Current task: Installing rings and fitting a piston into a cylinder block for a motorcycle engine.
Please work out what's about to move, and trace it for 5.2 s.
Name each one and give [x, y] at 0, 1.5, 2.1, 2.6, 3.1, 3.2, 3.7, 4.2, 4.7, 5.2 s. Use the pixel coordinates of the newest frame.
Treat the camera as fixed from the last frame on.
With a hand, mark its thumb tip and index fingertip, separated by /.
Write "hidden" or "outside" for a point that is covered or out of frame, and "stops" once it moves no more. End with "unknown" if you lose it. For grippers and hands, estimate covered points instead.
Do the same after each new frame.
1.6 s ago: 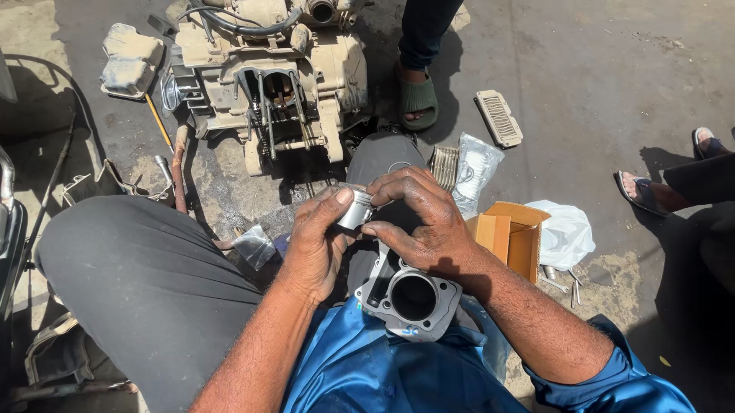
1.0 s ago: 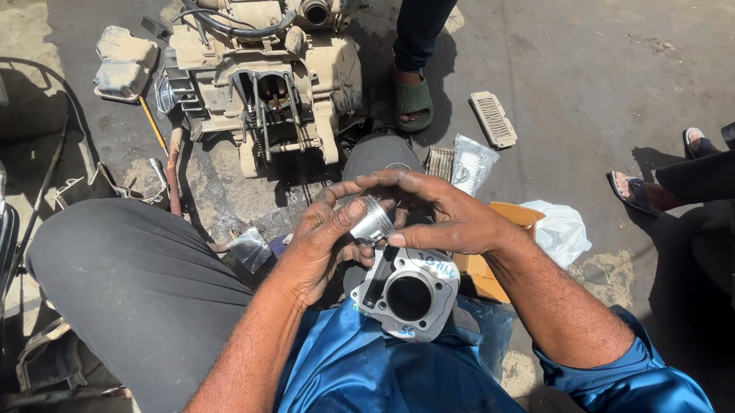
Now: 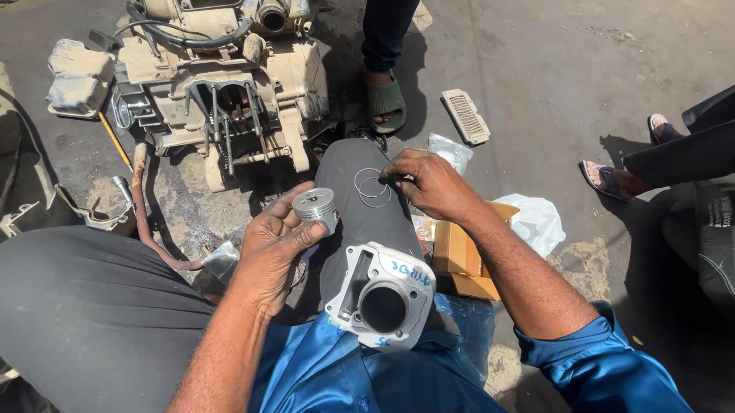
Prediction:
silver piston: [316, 211] [349, 155] [361, 182] [386, 201] [390, 200] stops
dark piston ring: [374, 193] [378, 188] [406, 200] [397, 200] [393, 200] [393, 199] [391, 200] [435, 194] [415, 172] [397, 187]
silver piston ring: [370, 182] [381, 154] stops
left hand: [325, 229]/[313, 188] [363, 174]/[354, 143] [377, 212]/[365, 167] [393, 234]/[387, 182] [395, 234]/[387, 172] [392, 230]/[395, 173] [391, 229]/[389, 179] [390, 229]/[389, 175] [396, 226]/[392, 191] [387, 179]/[388, 173]
right hand: [400, 187]/[383, 175] [401, 204]/[392, 191] [432, 185]/[429, 182] [422, 201]/[417, 183] [405, 227]/[401, 212] [404, 230]/[399, 215] [403, 227]/[400, 212] [426, 196]/[428, 191] [436, 185]/[432, 184] [424, 197]/[420, 199]

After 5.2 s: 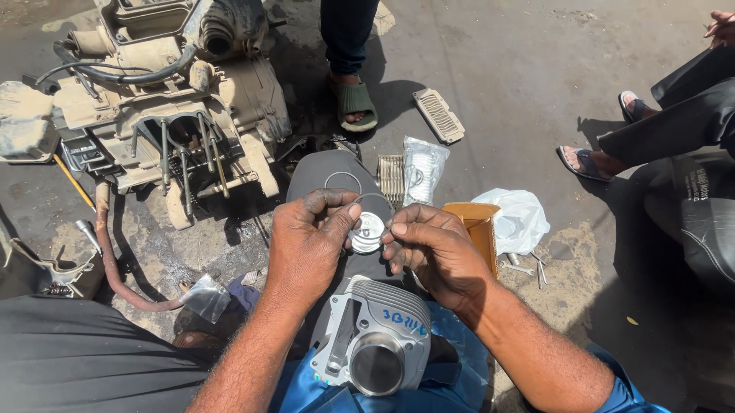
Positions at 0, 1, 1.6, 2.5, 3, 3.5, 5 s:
silver piston: [366, 232] [366, 232] [366, 232] [369, 228] [380, 227] [373, 230] [374, 220]
left hand: [358, 210]/[360, 202] [350, 223]/[351, 200] [349, 243]/[350, 217] [374, 259]/[362, 200] [361, 257]/[374, 241] [358, 268]/[362, 258] [371, 246]/[366, 203]
right hand: [401, 223]/[397, 224] [391, 240]/[380, 233] [394, 251]/[391, 241] [388, 256]/[384, 240] [390, 258]/[389, 238] [388, 252]/[386, 242] [377, 246]/[383, 206]

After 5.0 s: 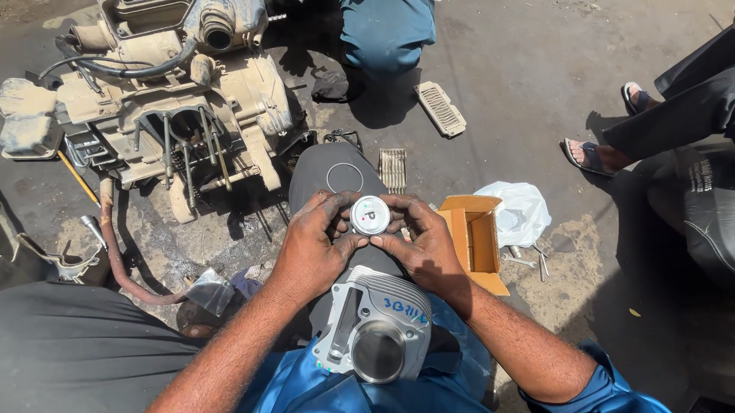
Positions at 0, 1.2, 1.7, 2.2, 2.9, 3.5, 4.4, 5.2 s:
left hand: [367, 242]/[361, 199] [354, 234]/[344, 198] [348, 236]/[339, 197] [343, 228]/[342, 195] [348, 229]/[341, 193] [355, 232]/[342, 198] stops
right hand: [373, 242]/[378, 202] [365, 238]/[373, 206] [363, 239]/[371, 208] [361, 236]/[371, 199] [365, 236]/[372, 200] [366, 235]/[375, 199] [366, 236]/[377, 202] [369, 227]/[370, 195]

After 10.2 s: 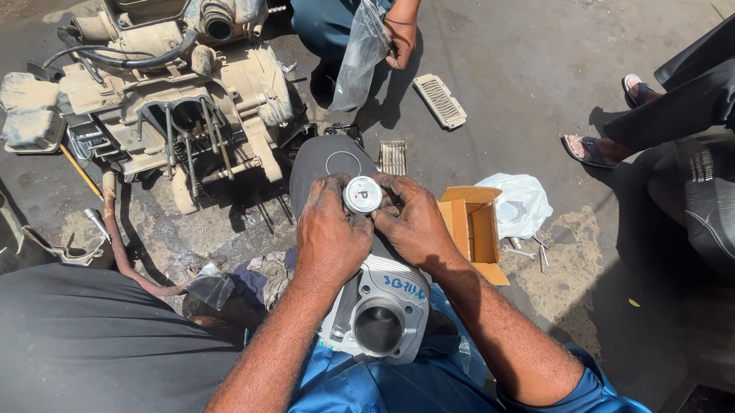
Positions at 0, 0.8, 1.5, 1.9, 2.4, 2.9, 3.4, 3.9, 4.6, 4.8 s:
silver piston: [363, 195] [360, 193] [368, 222] [360, 222] [351, 221] [300, 212] [358, 193] [367, 184] stops
silver piston ring: [342, 168] [342, 168] [342, 168] [342, 168] [342, 168] [348, 165] [382, 161] [367, 186] stops
left hand: [363, 217]/[343, 179] [368, 212]/[352, 182] [368, 250]/[359, 172] [356, 254]/[348, 171] [354, 248]/[345, 195] [301, 241]/[289, 191] [353, 219]/[344, 164] [367, 214]/[353, 169] [352, 192]/[357, 182] [347, 199]/[356, 182]
right hand: [375, 216]/[372, 180] [382, 204]/[377, 170] [398, 207]/[361, 190] [390, 198]/[353, 191] [373, 199]/[343, 202] [359, 190]/[356, 175] [411, 160]/[407, 165] [393, 184]/[390, 188] [394, 195]/[388, 189] [386, 208]/[383, 197]

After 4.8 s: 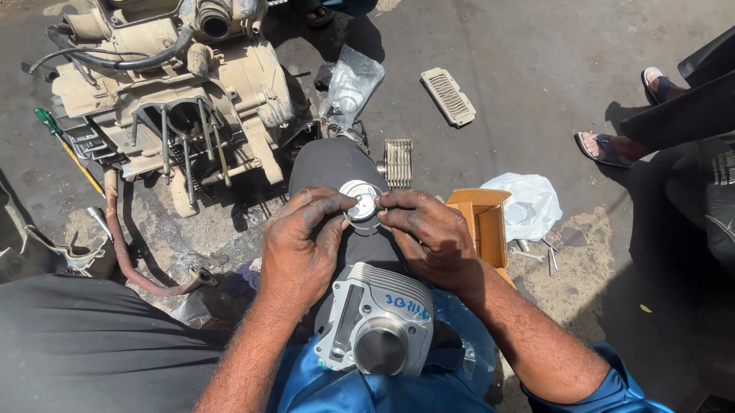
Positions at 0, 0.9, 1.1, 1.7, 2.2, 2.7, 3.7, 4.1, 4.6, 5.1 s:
silver piston: [361, 203] [355, 204] [356, 203] [364, 198] [358, 209] [355, 207] [325, 242] [308, 254] [319, 252] [320, 256]
left hand: [343, 220]/[353, 204] [366, 230]/[342, 166] [366, 229]/[342, 166] [340, 230]/[356, 213] [351, 249]/[354, 236] [345, 254]/[350, 246] [340, 276]/[305, 220] [325, 280]/[285, 237] [325, 283]/[290, 238] [329, 288]/[295, 242]
right hand: [385, 229]/[382, 217] [377, 226]/[370, 212] [380, 225]/[373, 211] [396, 221]/[371, 204] [377, 226]/[373, 221] [374, 227]/[370, 223] [349, 262]/[335, 207] [341, 263]/[315, 214] [349, 244]/[318, 218] [344, 278]/[328, 226]

